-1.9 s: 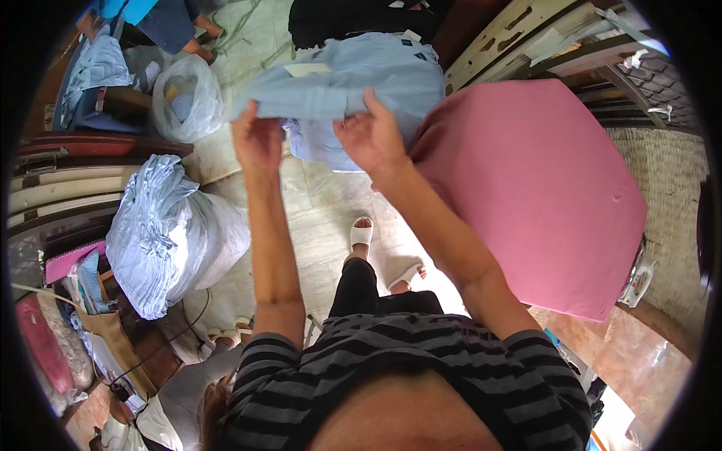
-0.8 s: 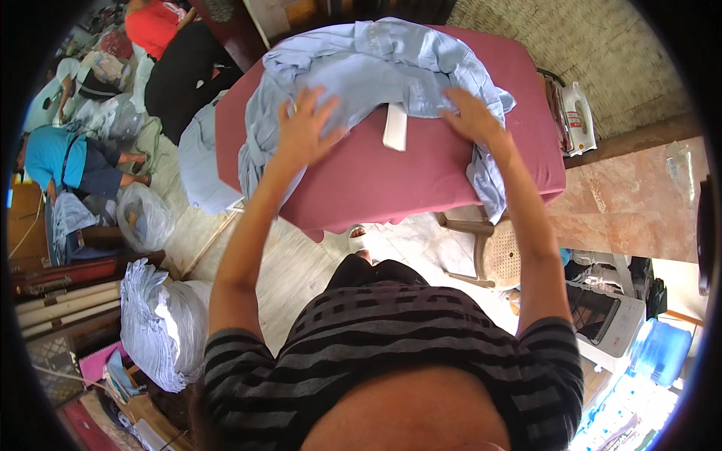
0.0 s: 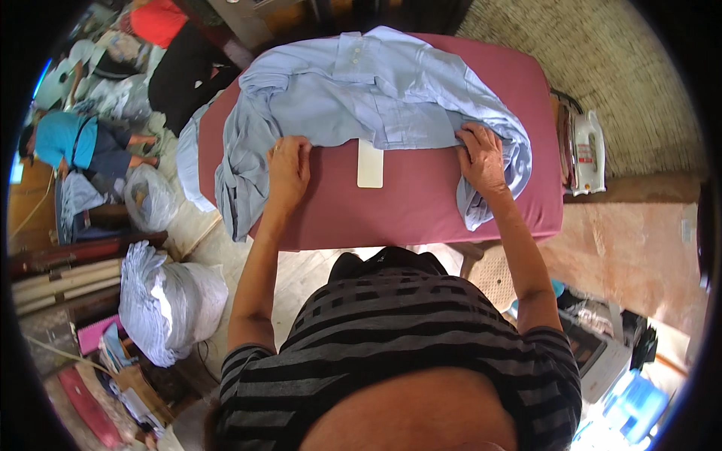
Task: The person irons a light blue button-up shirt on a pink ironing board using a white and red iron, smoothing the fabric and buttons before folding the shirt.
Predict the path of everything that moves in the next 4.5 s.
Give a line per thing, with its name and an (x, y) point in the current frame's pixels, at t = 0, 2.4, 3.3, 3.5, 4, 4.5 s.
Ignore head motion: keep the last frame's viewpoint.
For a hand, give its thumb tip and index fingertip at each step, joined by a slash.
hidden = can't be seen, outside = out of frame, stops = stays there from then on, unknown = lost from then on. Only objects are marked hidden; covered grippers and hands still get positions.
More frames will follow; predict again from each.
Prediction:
light blue button-up shirt: (361, 92) hidden (432, 120) (420, 128) (388, 139) (383, 136)

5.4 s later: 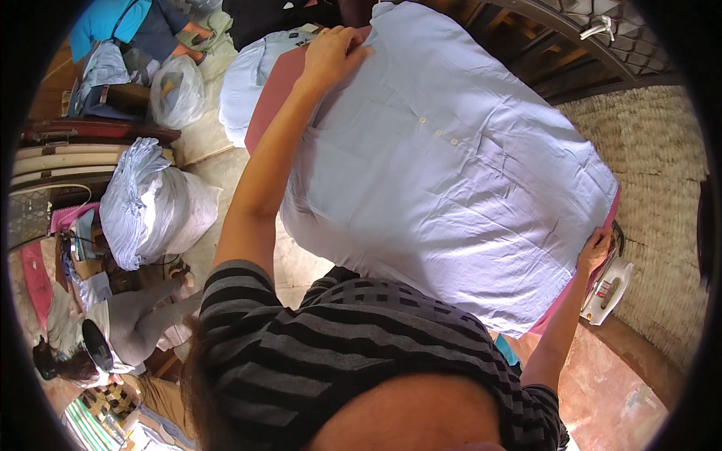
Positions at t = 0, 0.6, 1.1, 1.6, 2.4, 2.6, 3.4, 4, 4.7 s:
light blue button-up shirt: (451, 175) (444, 178) (445, 174) (432, 176) (418, 158) (408, 160) (397, 166) (394, 171) (398, 172)
left hand: (370, 47)/(354, 39) (335, 78)/(322, 77) (305, 123)/(294, 118) (313, 124)/(301, 119) (303, 142)/(296, 139) (302, 169)/(291, 174) (289, 177)/(286, 175) (292, 175)/(285, 173) (293, 172)/(284, 166)
right hand: (598, 229)/(611, 225) (600, 228)/(607, 226) (599, 227)/(607, 225) (404, 109)/(406, 97) (316, 101)/(307, 98) (314, 102)/(310, 97) (308, 115)/(312, 106) (300, 110)/(305, 105) (296, 112)/(296, 108)

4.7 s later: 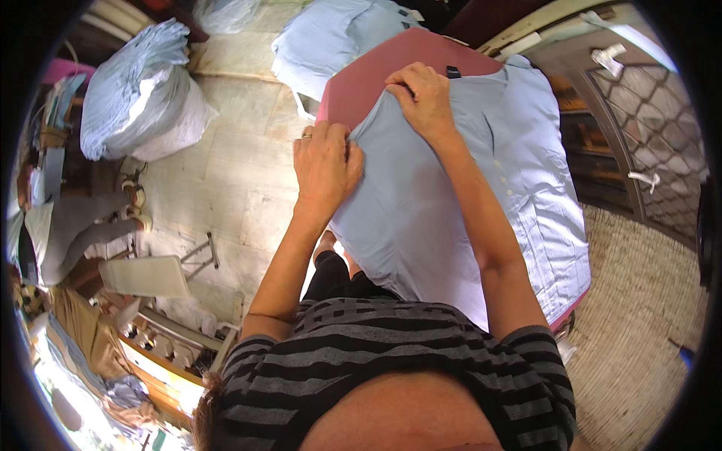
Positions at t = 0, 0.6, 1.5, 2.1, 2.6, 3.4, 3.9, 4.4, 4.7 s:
light blue button-up shirt: (457, 197) (484, 219) (502, 231) (514, 252) (523, 265) (517, 257) (502, 249) (496, 239) (499, 234)
white and red iron: (558, 356) (558, 356) (558, 356) (558, 356) (558, 356) (550, 352) (544, 351) (562, 320) (558, 324)
left hand: (355, 143)/(346, 132) (417, 145)/(421, 112) (469, 78)/(460, 71) (552, 293)/(555, 300) (558, 297)/(560, 301) (541, 306)/(554, 301) (552, 290)/(572, 289) (544, 260)/(550, 253) (547, 262)/(548, 256)
right hand: (386, 87)/(387, 83) (494, 132)/(496, 120) (544, 304)/(553, 299) (537, 311)/(551, 312) (539, 313)/(551, 311) (559, 344)/(552, 347) (558, 343)/(554, 344) (578, 306)/(572, 311) (571, 313)/(572, 311)

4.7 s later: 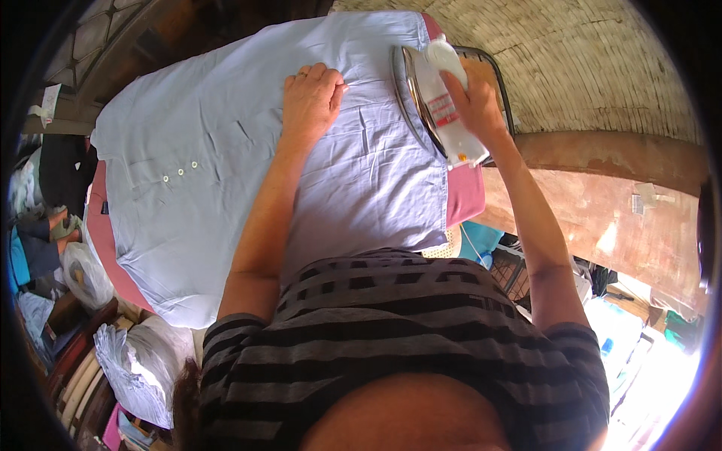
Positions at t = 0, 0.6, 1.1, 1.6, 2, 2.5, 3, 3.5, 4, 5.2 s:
light blue button-up shirt: (271, 158) (282, 163) (285, 172) (286, 170) (287, 172) (289, 175) (269, 179) (259, 166) stops
white and red iron: (440, 104) (432, 118) (423, 94) (387, 79) (388, 88) (361, 78) (346, 83) (361, 82) (334, 83) (330, 98)
left hand: (345, 86)/(336, 84) (335, 79)/(327, 78) (305, 94)/(291, 96) (299, 92)/(287, 95) (299, 93)/(290, 94) (252, 113)/(242, 115) (240, 117)/(234, 111) (128, 159)/(123, 165) (116, 175)/(115, 183) (114, 174)/(116, 183)
right hand: (441, 73)/(448, 65) (435, 107)/(435, 92) (427, 85)/(431, 75) (391, 72)/(399, 58) (393, 80)/(401, 65) (357, 73)/(359, 56) (347, 74)/(351, 57) (366, 76)/(373, 60) (336, 74)/(348, 58) (326, 93)/(334, 74)

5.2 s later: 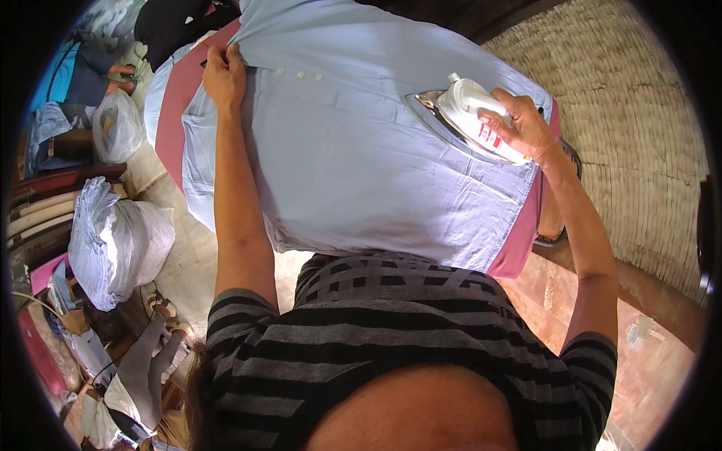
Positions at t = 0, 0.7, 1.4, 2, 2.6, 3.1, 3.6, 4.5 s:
light blue button-up shirt: (361, 130) (347, 136) (357, 137) (356, 133) (401, 138) (401, 135) (404, 137) (414, 132)
white and red iron: (474, 121) (414, 88) (392, 73) (497, 127) (543, 187) (524, 151) (558, 185) (569, 211)
left hand: (237, 44)/(230, 53) (241, 43)/(234, 52) (243, 42)/(233, 49) (241, 44)/(230, 42) (436, 101)/(429, 95) (432, 96)/(424, 95) (446, 105)/(438, 96) (448, 109)/(443, 103)
right hand: (477, 116)/(487, 106) (418, 82)/(431, 73) (378, 56)/(387, 45) (502, 115)/(505, 100) (554, 184)/(555, 178) (526, 157)/(534, 147) (564, 168)/(564, 172) (588, 194)/(596, 195)

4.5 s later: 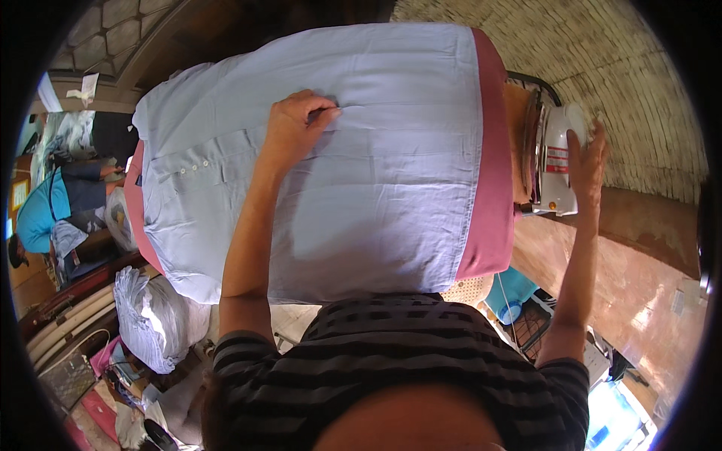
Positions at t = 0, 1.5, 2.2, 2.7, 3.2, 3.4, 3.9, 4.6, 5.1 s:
light blue button-up shirt: (310, 158) (296, 159) (306, 171) (309, 177) (314, 169) (314, 168) (314, 167) (299, 172) (310, 164)
left hand: (335, 113)/(330, 110) (346, 106)/(344, 107) (339, 100)/(335, 100) (344, 102)/(341, 102) (339, 101)/(338, 101) (339, 102)/(336, 101) (341, 102)/(339, 102) (341, 103)/(351, 101) (333, 108)/(349, 100)
right hand: (575, 126)/(588, 121) (380, 104)/(383, 102) (373, 95)/(373, 87) (375, 100)/(376, 95) (460, 106)/(456, 95) (464, 111)/(462, 100) (470, 113)/(467, 106) (471, 110)/(468, 101) (467, 107)/(466, 100)

